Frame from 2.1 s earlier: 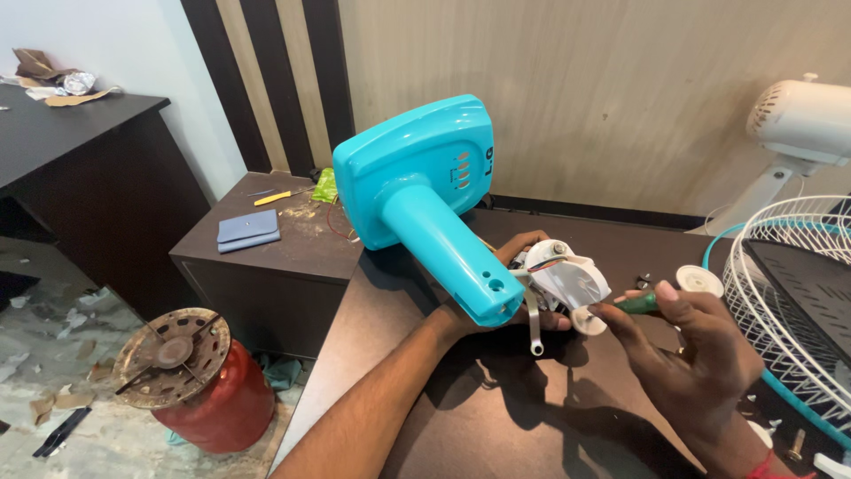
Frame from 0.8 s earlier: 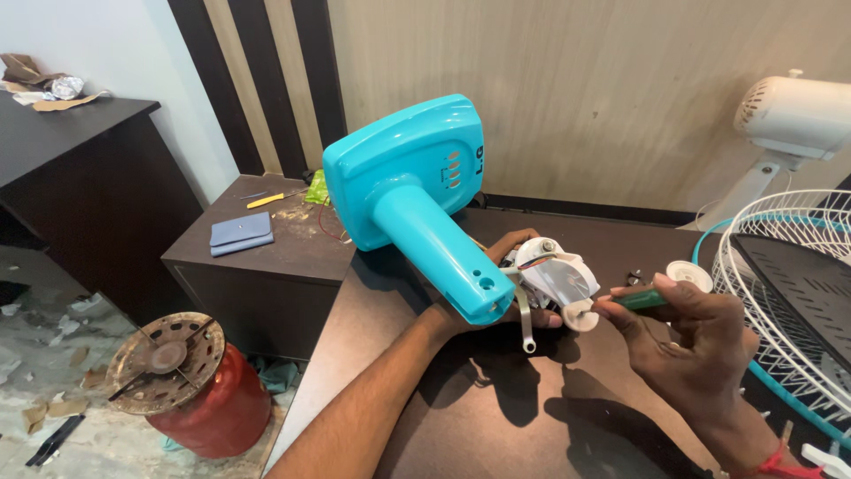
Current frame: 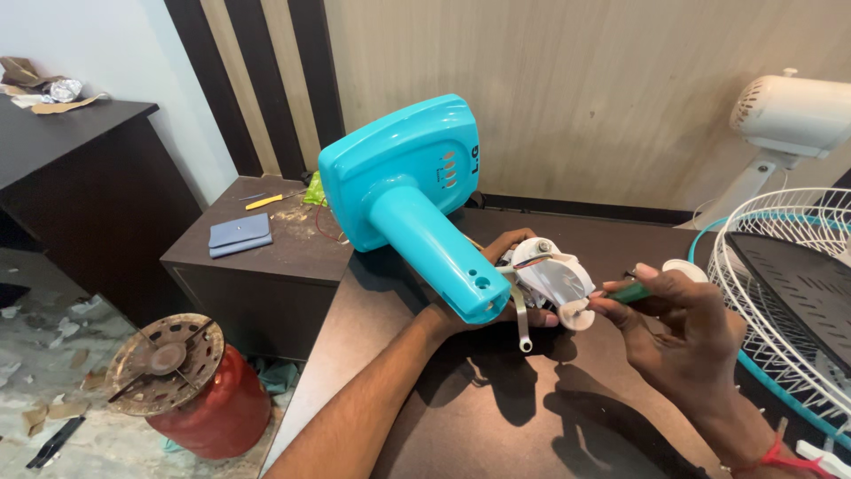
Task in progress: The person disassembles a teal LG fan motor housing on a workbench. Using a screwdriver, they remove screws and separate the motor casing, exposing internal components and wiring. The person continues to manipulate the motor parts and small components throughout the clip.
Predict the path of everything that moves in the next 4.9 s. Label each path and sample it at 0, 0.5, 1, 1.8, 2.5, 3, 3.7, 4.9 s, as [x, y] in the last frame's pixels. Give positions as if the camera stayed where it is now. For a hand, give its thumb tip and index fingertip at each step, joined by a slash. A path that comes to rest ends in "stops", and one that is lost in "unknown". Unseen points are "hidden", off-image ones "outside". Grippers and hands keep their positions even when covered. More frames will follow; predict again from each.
right hand: [605, 306]/[642, 270] [602, 310]/[636, 271] [605, 301]/[643, 268] [589, 311]/[612, 285] [606, 306]/[618, 274] [627, 292]/[653, 256] [615, 300]/[639, 265] [615, 306]/[622, 272]

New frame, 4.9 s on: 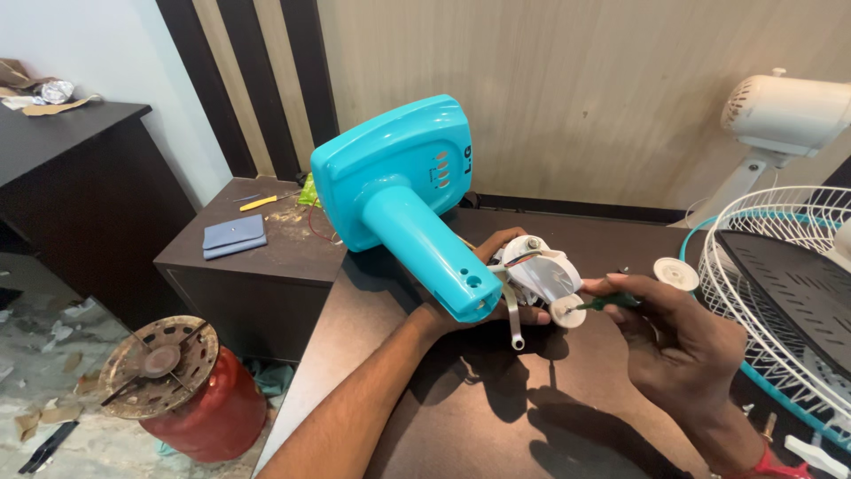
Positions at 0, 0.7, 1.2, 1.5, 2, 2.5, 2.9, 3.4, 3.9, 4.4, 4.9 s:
green screwdriver: [609, 301] [616, 297] [614, 293] [622, 300] [620, 297] [612, 298] [618, 298] [619, 293] [628, 287] [633, 288] [633, 292]
white plastic crank disc: [568, 311] [570, 312] [571, 310] [572, 311] [570, 310] [570, 312] [575, 312] [570, 293] [574, 302] stops
small metal screw: hidden [569, 313] [570, 311] [571, 311] [570, 312] [571, 312] [576, 311] [572, 293] [573, 299] stops
left hand: [551, 323]/[538, 246] [550, 324]/[537, 243] [550, 323]/[536, 241] [552, 326]/[539, 249] [551, 324]/[539, 245] [549, 331]/[534, 245] [552, 334]/[532, 240] [550, 316]/[526, 237] [524, 358]/[487, 263] [507, 358]/[485, 284] [538, 321]/[561, 246]
right hand: [609, 302]/[615, 268] [619, 298]/[653, 263] [620, 303]/[649, 276] [607, 306]/[655, 279] [625, 299]/[670, 257] [588, 315]/[621, 273] [613, 301]/[636, 269] [610, 300]/[625, 272] [611, 292]/[630, 256] [615, 294]/[633, 257] [619, 295]/[637, 261]

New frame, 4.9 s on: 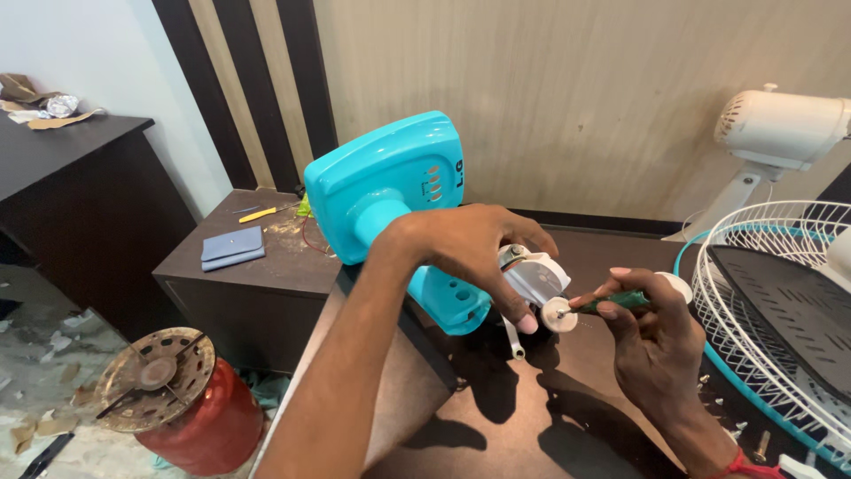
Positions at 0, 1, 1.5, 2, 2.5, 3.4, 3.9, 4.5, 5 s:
green screwdriver: [614, 303] [613, 291] [605, 288] [617, 288] [627, 336] [655, 304] [746, 329] outside outside
small metal screw: [560, 314] [560, 310] [560, 311] [561, 311] [559, 311] [615, 312] [650, 313] hidden hidden
left hand: [519, 332]/[545, 258] [536, 315]/[534, 260] [534, 313]/[533, 259] [532, 313]/[532, 260] [531, 314]/[533, 261] [532, 314]/[534, 265] [536, 313]/[537, 263] [545, 316]/[542, 264] [548, 314]/[548, 267]
right hand: [601, 306]/[618, 273] [597, 299]/[642, 256] [600, 299]/[632, 257] [608, 293]/[643, 256] [584, 317]/[589, 272] [609, 286]/[601, 262] [663, 326]/[661, 311] outside/[833, 473] outside

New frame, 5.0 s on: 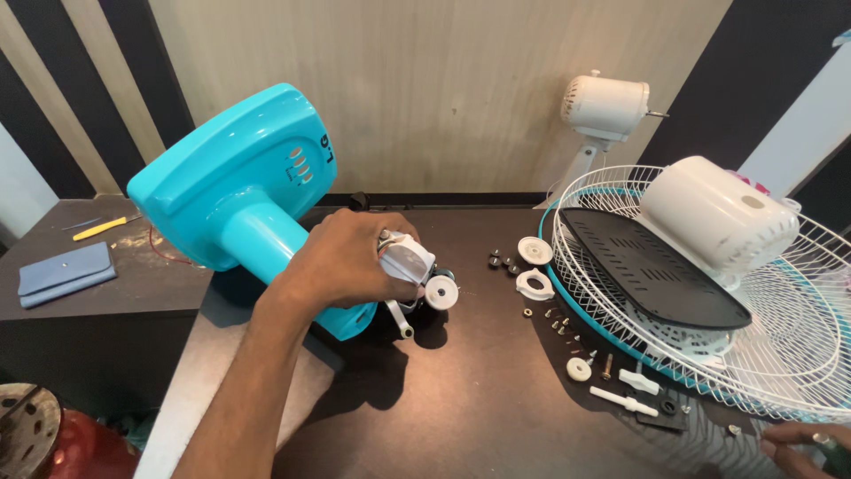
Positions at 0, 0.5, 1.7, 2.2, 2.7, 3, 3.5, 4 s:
green screwdriver: [828, 452] [796, 457] [532, 322] [457, 294] [460, 292] [497, 275] [530, 288] [568, 345]
white plastic crank disc: [441, 293] [442, 294] [424, 300] [409, 299] [411, 295] [441, 273] [473, 281] [494, 330]
left hand: [414, 295]/[410, 250] [414, 300]/[410, 253] [407, 305]/[403, 254] [394, 299]/[400, 258] stops
right hand: [756, 431]/[760, 425] [737, 440]/[740, 423] [493, 337]/[506, 302] [431, 325]/[434, 275] [440, 317]/[436, 277] [464, 296]/[471, 253] [498, 306]/[503, 256] [541, 354]/[556, 292]

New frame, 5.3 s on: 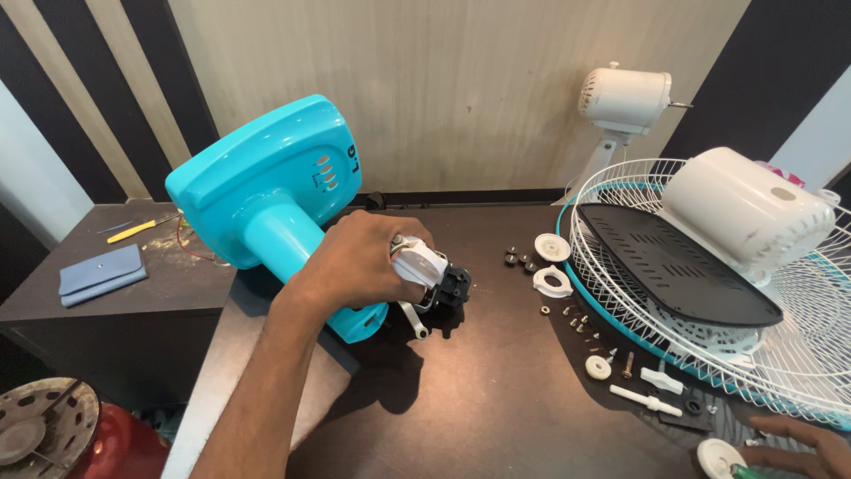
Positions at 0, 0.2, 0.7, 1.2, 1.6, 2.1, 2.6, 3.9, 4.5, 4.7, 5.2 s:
teal fan base: [271, 204] [271, 204] [271, 204] [271, 204] [271, 204] [271, 204] [266, 207] [299, 218] [314, 225] stops
fan motor with white bracket: [425, 275] [426, 274] [424, 274] [426, 275] [426, 276] [424, 275] [421, 276] [414, 287] [386, 307] [387, 309] [403, 305]
green screwdriver: [755, 472] [768, 469] [777, 465] [700, 405] [592, 321] [479, 285] [478, 294] [481, 317] [464, 333] [465, 333] [475, 319]
white plastic crank disc: [721, 460] [720, 455] [722, 442] [722, 442] [722, 442] hidden hidden hidden hidden hidden hidden
left hand: [416, 297]/[425, 254] [416, 296]/[425, 254] [415, 296]/[422, 255] [416, 298]/[425, 256] [416, 298]/[423, 255] [414, 301]/[422, 257] [408, 300]/[418, 256] [313, 247]/[226, 179] [326, 265]/[249, 179] [326, 258]/[255, 181] [397, 344]/[412, 252]
right hand: [752, 440]/[750, 399] [744, 448]/[750, 397] [750, 446]/[777, 401] [712, 410]/[701, 365] [542, 291]/[524, 292] [446, 326]/[468, 264] [440, 315]/[472, 278] [452, 324]/[476, 306] [438, 340]/[455, 315] [436, 340]/[457, 314] [455, 334]/[467, 298]

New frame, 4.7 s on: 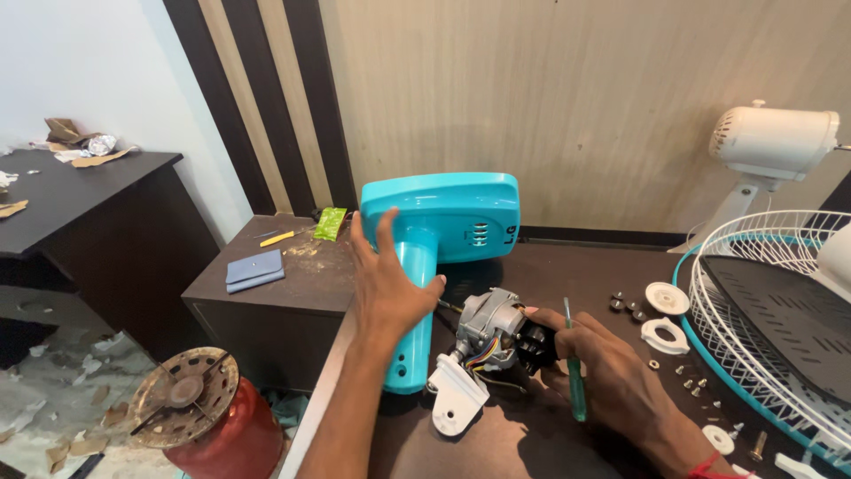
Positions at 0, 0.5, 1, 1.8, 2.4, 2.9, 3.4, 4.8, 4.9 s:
fan motor with white bracket: [496, 333] [514, 332] [524, 336] [519, 327] stops
green screwdriver: [574, 370] [587, 358] [598, 345] [675, 300] [602, 339] [595, 342] [595, 340] [592, 348] [592, 347]
left hand: [443, 278]/[394, 204] [510, 368]/[530, 281] [523, 381]/[532, 301] [512, 364]/[523, 298] [517, 369]/[522, 299] [512, 368]/[519, 299] [515, 367]/[524, 291] [519, 366]/[522, 282] [513, 373]/[522, 281]
right hand: [542, 372]/[568, 349] [562, 369]/[581, 334] [555, 360]/[590, 324] [655, 298]/[667, 286] [582, 339]/[593, 339] [577, 346]/[588, 348] [578, 350]/[587, 345] [587, 328]/[612, 372] [586, 328]/[612, 374]

